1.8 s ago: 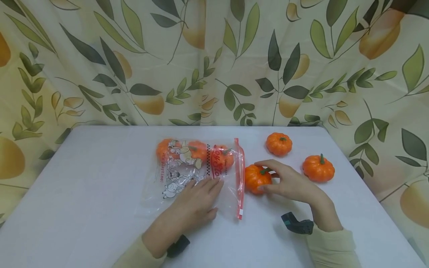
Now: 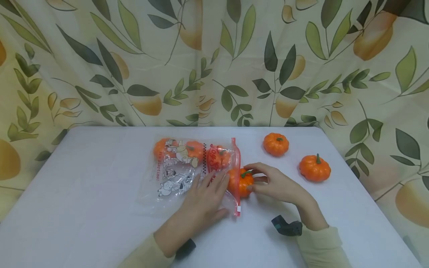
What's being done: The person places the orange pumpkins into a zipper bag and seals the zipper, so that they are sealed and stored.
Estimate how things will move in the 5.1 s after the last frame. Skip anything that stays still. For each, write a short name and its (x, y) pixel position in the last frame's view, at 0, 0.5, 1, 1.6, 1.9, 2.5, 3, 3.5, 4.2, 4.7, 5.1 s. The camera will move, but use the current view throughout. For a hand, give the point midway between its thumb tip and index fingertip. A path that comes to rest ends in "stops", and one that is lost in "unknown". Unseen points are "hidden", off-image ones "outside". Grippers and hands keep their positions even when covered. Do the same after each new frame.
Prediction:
small orange pumpkin: (240, 183) (237, 185) (234, 186) (230, 186) (229, 185) (224, 186) (216, 186) stops
right hand: (253, 178) (250, 180) (246, 178) (244, 181) (247, 181) (245, 184) (241, 186) (265, 166) (301, 153) (314, 153) (318, 155)

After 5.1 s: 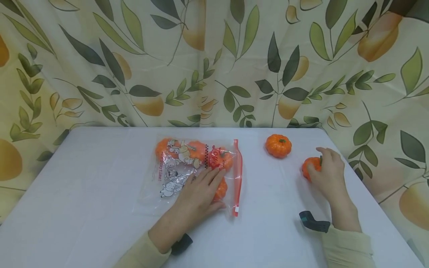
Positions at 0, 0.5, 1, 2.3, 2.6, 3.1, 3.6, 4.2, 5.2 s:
small orange pumpkin: (316, 169) (315, 168) (307, 164) (272, 174) (264, 181) (262, 181) (257, 180) (243, 186) (234, 186)
right hand: (321, 156) (315, 160) (308, 159) (272, 168) (268, 169) (268, 177) (262, 179) (252, 182) (247, 181)

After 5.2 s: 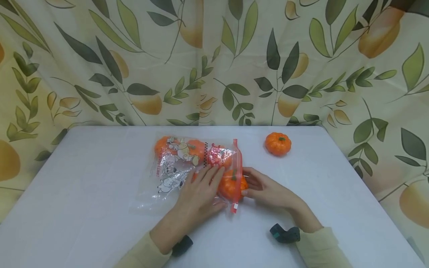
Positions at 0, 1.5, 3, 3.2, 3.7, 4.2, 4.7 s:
small orange pumpkin: (233, 185) (223, 186) (214, 186) stops
right hand: (246, 180) (243, 184) (261, 170) (266, 164) (274, 147) (283, 139) (285, 138)

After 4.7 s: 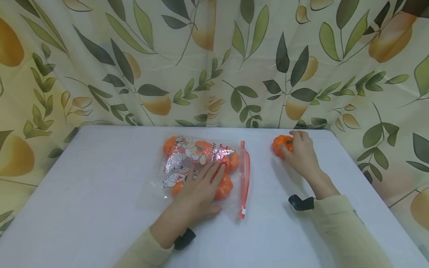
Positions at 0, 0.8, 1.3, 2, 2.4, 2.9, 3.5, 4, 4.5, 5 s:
small orange pumpkin: (285, 147) (284, 146) (284, 146) (279, 149) (275, 155) (268, 162) (258, 180) (250, 184) (247, 186) (240, 185)
right hand: (293, 140) (289, 143) (289, 143) (285, 146) (281, 152) (274, 159) (262, 177) (262, 178) (258, 181) (255, 179)

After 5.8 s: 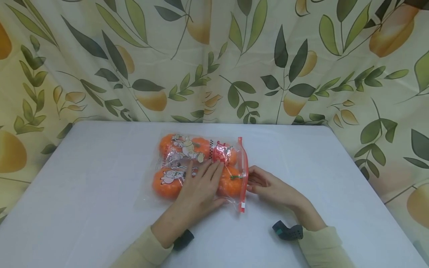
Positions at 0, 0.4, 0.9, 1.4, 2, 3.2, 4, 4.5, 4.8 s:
left hand: (233, 182) (234, 182) (240, 188) (246, 195) (248, 200) (249, 206) (245, 192) (243, 191) (246, 193)
right hand: (251, 182) (248, 181) (252, 177) (254, 174) (253, 167) (249, 180) (249, 182) (249, 187) (250, 186)

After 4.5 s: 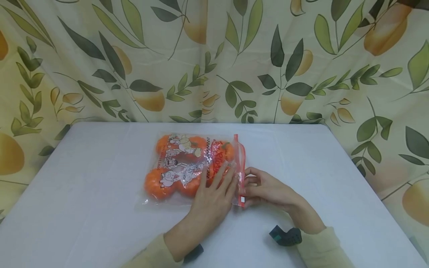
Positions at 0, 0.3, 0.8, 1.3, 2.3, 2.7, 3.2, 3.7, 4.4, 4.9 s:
left hand: (241, 190) (245, 192) (243, 195) (243, 195) (246, 196) (246, 196) (243, 190) (242, 195) (244, 197) (244, 199)
right hand: (247, 186) (249, 184) (248, 183) (247, 180) (247, 177) (247, 175) (245, 177) (247, 172) (245, 181) (245, 174)

